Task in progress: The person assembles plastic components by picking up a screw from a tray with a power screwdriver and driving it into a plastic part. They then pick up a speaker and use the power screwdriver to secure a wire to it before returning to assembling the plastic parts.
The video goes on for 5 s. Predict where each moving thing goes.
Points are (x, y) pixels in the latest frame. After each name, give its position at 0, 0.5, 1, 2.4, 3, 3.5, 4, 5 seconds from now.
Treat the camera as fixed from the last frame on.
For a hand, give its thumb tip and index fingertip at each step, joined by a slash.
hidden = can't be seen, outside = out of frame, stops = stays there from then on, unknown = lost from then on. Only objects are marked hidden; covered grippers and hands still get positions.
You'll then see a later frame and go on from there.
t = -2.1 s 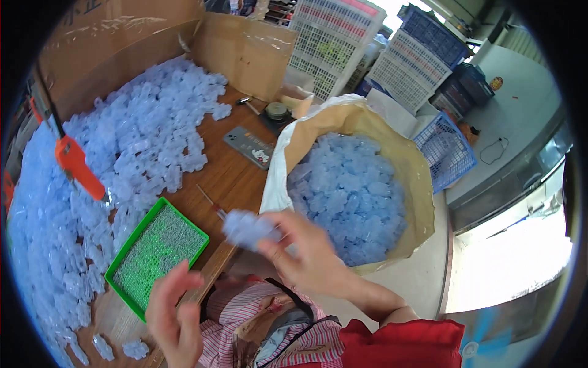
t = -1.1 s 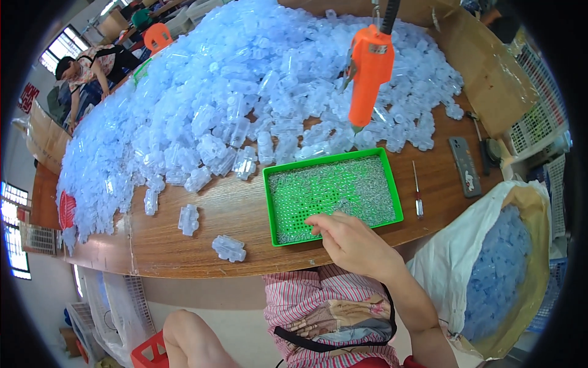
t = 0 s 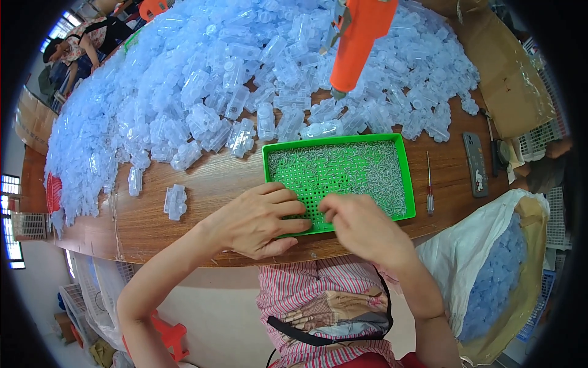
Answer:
orange power screwdriver: (360, 39) (417, 78) (415, 112) (392, 184) (383, 278) (390, 281) (379, 274) (421, 212)
translucent blue plastic part: (228, 234) (228, 234) (221, 237) (323, 274) (325, 270) (325, 271) (324, 269) (329, 274)
left hand: (290, 240)/(294, 225) (269, 228)/(271, 210) (226, 251)/(211, 221) (324, 282)/(329, 267) (323, 275)/(330, 266) (322, 277)/(328, 266) (321, 271)/(329, 265) (323, 278)/(329, 266)
right hand: (343, 213)/(329, 207) (398, 115)/(397, 79) (353, 146)/(335, 93) (321, 206)/(302, 178) (352, 323)/(320, 250) (368, 327)/(329, 251) (334, 310)/(310, 250) (375, 243)/(319, 190)

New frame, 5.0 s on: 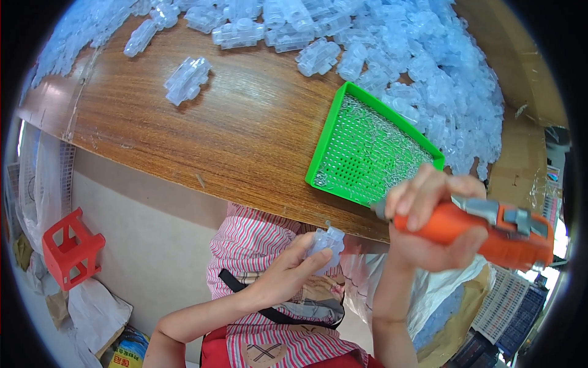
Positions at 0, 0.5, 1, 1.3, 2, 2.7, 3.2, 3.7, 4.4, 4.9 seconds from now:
orange power screwdriver: (476, 232) (450, 188) (448, 193) (465, 248) (433, 262) (432, 268) (449, 201) (449, 205) (452, 270) (434, 276)
translucent blue plastic part: (324, 247) (317, 244) (324, 239) (325, 236) (324, 235) (323, 234) (319, 249) (321, 243) (324, 240) (325, 239)
left hand: (324, 251)/(326, 239) (319, 255)/(315, 235) (328, 247)/(330, 234) (330, 246)/(331, 232) (331, 244)/(320, 235) (329, 242)/(317, 234) (321, 257)/(311, 239) (324, 253)/(314, 237) (329, 248)/(327, 238) (331, 247)/(329, 238)
right hand: (480, 242)/(449, 172) (438, 184)/(399, 140) (434, 192)/(397, 142) (480, 270)/(447, 192) (412, 285)/(383, 220) (398, 290)/(370, 219) (437, 201)/(403, 151) (437, 208)/(402, 157) (447, 295)/(421, 225) (397, 294)/(381, 235)

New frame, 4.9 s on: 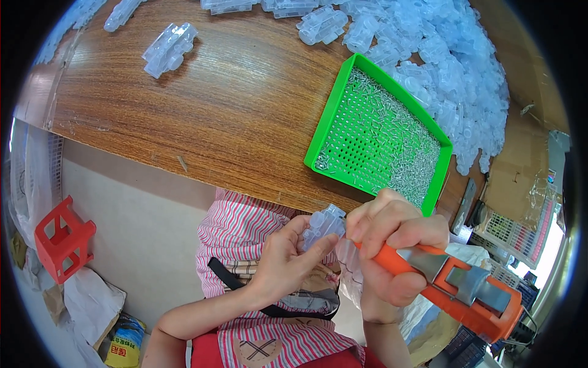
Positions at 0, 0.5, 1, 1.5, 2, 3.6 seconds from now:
orange power screwdriver: (448, 285) (448, 281) (507, 164) (537, 115) stops
translucent blue plastic part: (324, 228) (324, 226) (342, 244) (382, 248) (409, 248) hidden
left hand: (331, 238)/(328, 227) (330, 236)/(327, 224) (341, 270)/(355, 228) (358, 251)/(390, 213) (391, 243)/(398, 220) (113, 60)/(108, 46)
right hand: (414, 310)/(397, 237) (399, 307)/(393, 206) (495, 175)/(500, 127) (371, 273)/(416, 234) (428, 261)/(422, 235) unknown

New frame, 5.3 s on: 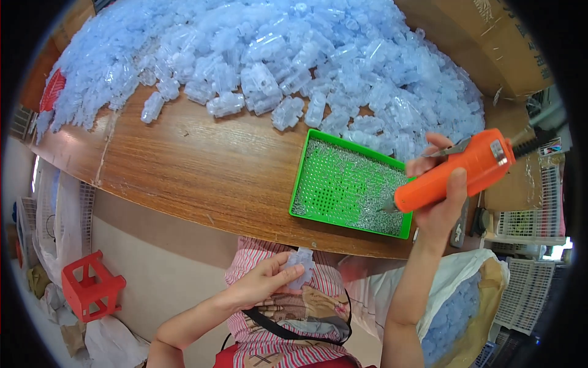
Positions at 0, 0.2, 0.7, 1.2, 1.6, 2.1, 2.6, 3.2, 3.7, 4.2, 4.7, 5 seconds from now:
orange power screwdriver: (455, 175) (420, 185) (404, 189) (403, 191) (399, 234) (353, 251) (350, 256) (380, 194) (385, 207) (351, 252) (339, 261) (337, 258)
translucent blue plastic part: (298, 269) (310, 264) (309, 261) (308, 261) (310, 260) (310, 260) (308, 261) (313, 265) (318, 257) (313, 256) stops
left hand: (299, 270)/(305, 262) (312, 266)/(316, 262) (312, 264)/(317, 259) (312, 264)/(315, 261) (315, 263)/(319, 257) (315, 264)/(321, 256) (314, 264)/(320, 256) (309, 268)/(306, 259) (315, 263)/(309, 254) stops
right hand: (462, 165)/(436, 140) (429, 196)/(376, 164) (416, 198)/(370, 163) (419, 202)/(369, 165) (453, 272)/(398, 196) (381, 311)/(343, 238) (376, 304)/(332, 233) (408, 213)/(346, 167) (434, 238)/(363, 175) (393, 318)/(341, 235) (367, 311)/(328, 242) (368, 309)/(326, 239)

